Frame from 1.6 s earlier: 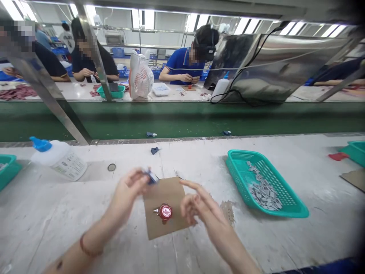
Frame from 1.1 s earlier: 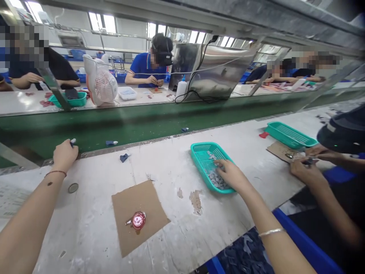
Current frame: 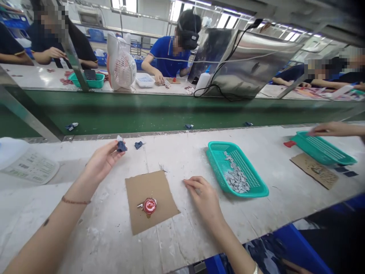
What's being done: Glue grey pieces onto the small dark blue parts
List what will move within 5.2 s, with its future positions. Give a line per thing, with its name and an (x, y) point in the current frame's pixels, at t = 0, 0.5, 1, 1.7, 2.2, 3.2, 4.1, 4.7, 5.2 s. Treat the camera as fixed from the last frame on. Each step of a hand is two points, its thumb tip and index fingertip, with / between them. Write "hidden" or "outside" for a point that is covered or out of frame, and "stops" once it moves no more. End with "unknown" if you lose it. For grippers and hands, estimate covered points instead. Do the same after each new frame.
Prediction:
small dark blue part with grey tip: (121, 145) (116, 196) (98, 216) (110, 222) (117, 222) (127, 229) (106, 126) (91, 129) (91, 129)
small dark blue part with grey tip: (189, 126) (189, 126) (189, 126) (189, 126) (189, 126) (189, 126) (189, 126) (128, 129) (124, 140)
small grey piece: (184, 180) (185, 185) (184, 186) (145, 203) (134, 215) (144, 220) hidden hidden hidden
left hand: (118, 141)/(122, 140) (124, 189)/(126, 183) (112, 209)/(116, 200) (123, 218)/(126, 207) (131, 219)/(133, 210) (142, 223)/(140, 211) (101, 124)/(100, 125) (126, 132)/(126, 130) (124, 144)/(126, 140)
right hand: (188, 184)/(182, 183) (189, 189)/(184, 187) (185, 188)/(182, 188) (147, 202)/(144, 210) (136, 216)/(134, 216) (140, 213)/(144, 214) (242, 169)/(234, 164) (235, 173)/(232, 175) (185, 186)/(189, 187)

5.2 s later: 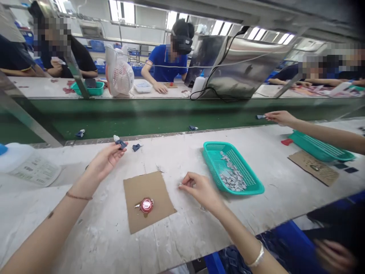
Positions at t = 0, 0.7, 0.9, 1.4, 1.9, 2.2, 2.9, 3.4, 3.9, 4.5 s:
small dark blue part with grey tip: (120, 142) (114, 209) (112, 214) (111, 217) (118, 214) (117, 216) (123, 210) (115, 161) (106, 128) (94, 131)
small dark blue part with grey tip: (193, 128) (193, 128) (193, 128) (193, 128) (193, 128) (193, 128) (193, 128) (193, 128) (193, 128) (133, 132)
small grey piece: (180, 184) (170, 187) (151, 199) (140, 202) (130, 210) (131, 215) (136, 209) (116, 160) hidden hidden
left hand: (121, 146)/(123, 142) (119, 210)/(124, 203) (119, 214)/(122, 206) (119, 218)/(121, 208) (130, 216)/(132, 206) (130, 217)/(132, 208) (137, 212)/(139, 207) (113, 160)/(118, 158) (108, 131)/(107, 132) (135, 135)/(137, 132)
right hand: (181, 184)/(185, 186) (174, 188)/(170, 185) (155, 198)/(149, 199) (142, 203)/(140, 208) (131, 210)/(130, 209) (128, 217)/(125, 219) (130, 199)/(129, 202) (215, 164)/(208, 162) (217, 166)/(212, 165) (220, 161)/(223, 163)

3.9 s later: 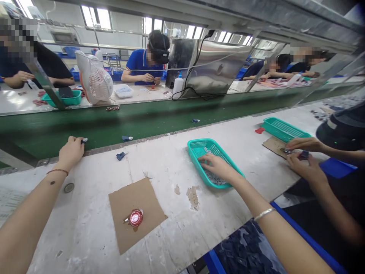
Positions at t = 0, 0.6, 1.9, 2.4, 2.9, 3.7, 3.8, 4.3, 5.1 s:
small dark blue part with grey tip: (83, 140) (69, 146) (69, 146) hidden hidden hidden hidden hidden hidden
small dark blue part with grey tip: (127, 139) (114, 140) (81, 252) (84, 245) (82, 245) (87, 253) (86, 255) (90, 243) (86, 147)
small grey piece: hidden (202, 159) (127, 216) (126, 218) (106, 235) (112, 244) (113, 245) hidden hidden
left hand: (87, 144)/(86, 145) (117, 143)/(119, 140) (98, 244)/(102, 237) (105, 240)/(108, 231) (109, 237)/(113, 227) (112, 244)/(113, 236) (113, 245)/(115, 234) (119, 230)/(121, 224) (88, 148)/(86, 145)
right hand: (201, 163)/(197, 162) (202, 159)/(206, 160) (129, 216)/(124, 222) (128, 216)/(125, 224) (106, 236)/(107, 234) (103, 254)/(111, 247) (105, 243)/(113, 240) (109, 220)/(112, 223) (204, 160)/(201, 159)

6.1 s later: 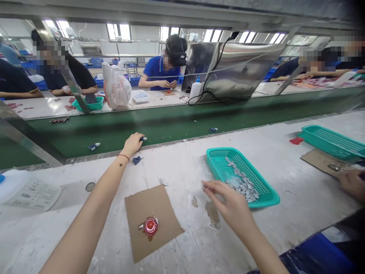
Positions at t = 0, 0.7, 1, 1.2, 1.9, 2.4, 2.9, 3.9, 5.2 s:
small dark blue part with grey tip: (143, 139) (86, 209) (91, 238) (100, 243) (106, 252) (108, 262) (106, 257) (101, 147) (78, 150)
small dark blue part with grey tip: (213, 130) (213, 130) (213, 130) (213, 130) (213, 130) (213, 130) (213, 130) (213, 130) (140, 152)
small grey piece: (204, 186) (143, 224) (142, 225) (142, 227) (128, 240) (133, 254) hidden hidden hidden
left hand: (142, 141)/(145, 138) (108, 198)/(112, 195) (109, 231)/(114, 223) (119, 237)/(123, 229) (131, 245)/(135, 232) (132, 256)/(134, 244) (134, 248)/(137, 238) (104, 148)/(102, 145) (139, 150)/(144, 150)
right hand: (207, 187)/(202, 183) (146, 225)/(143, 237) (146, 224)/(144, 235) (146, 224)/(142, 235) (128, 243)/(128, 238) (125, 258)/(133, 245) (124, 232)/(122, 237) (227, 159)/(226, 160) (158, 204)/(154, 206)

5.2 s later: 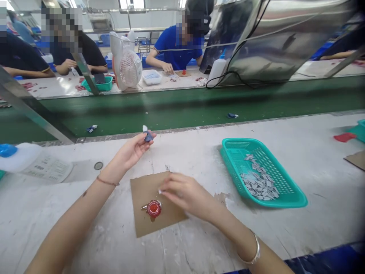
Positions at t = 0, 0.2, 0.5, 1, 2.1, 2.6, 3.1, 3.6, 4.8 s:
small dark blue part with grey tip: (148, 135) (130, 164) (130, 176) (132, 184) (130, 190) (120, 175) (109, 129) hidden (95, 128)
small dark blue part with grey tip: (233, 116) (233, 116) (233, 116) (233, 116) (233, 116) (233, 116) (233, 116) (233, 116) (168, 128)
small grey piece: (160, 191) (150, 208) (149, 206) (145, 182) hidden (128, 170) hidden hidden hidden
left hand: (147, 133)/(152, 133) (137, 162)/(138, 159) (139, 177)/(138, 172) (145, 185)/(144, 182) (146, 189)/(146, 184) (130, 173)/(130, 169) (118, 130)/(109, 127) (123, 122)/(119, 122) (169, 127)/(170, 127)
right hand: (164, 189)/(160, 191) (154, 212)/(151, 216) (156, 209)/(151, 215) (147, 182)/(144, 183) (140, 180)/(140, 181) (174, 160)/(168, 160) (248, 175)/(241, 173) (248, 171)/(240, 166) (188, 165)/(185, 164)

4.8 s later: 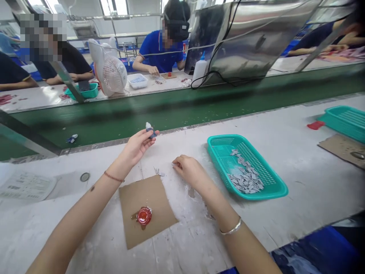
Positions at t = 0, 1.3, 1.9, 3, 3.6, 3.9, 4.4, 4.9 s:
small dark blue part with grey tip: (151, 132) (119, 191) (125, 195) (113, 205) (104, 171) (97, 137) (101, 128) (94, 131)
small grey piece: (173, 164) (136, 216) (135, 192) (127, 198) hidden hidden hidden hidden
small grey piece: hidden hidden hidden hidden hidden hidden (200, 149) (173, 160)
left hand: (153, 130)/(154, 130) (126, 190)/(125, 187) (133, 197)/(131, 192) (131, 200)/(131, 198) (105, 165)/(106, 162) (104, 139)/(100, 134) (103, 131)/(103, 127) (132, 144)/(132, 142)
right hand: (176, 166)/(173, 165) (138, 215)/(137, 223) (132, 192)/(135, 189) (124, 195)/(125, 192) (222, 152)/(219, 151) (240, 170)/(236, 165) (201, 150)/(196, 148) (174, 159)/(173, 161)

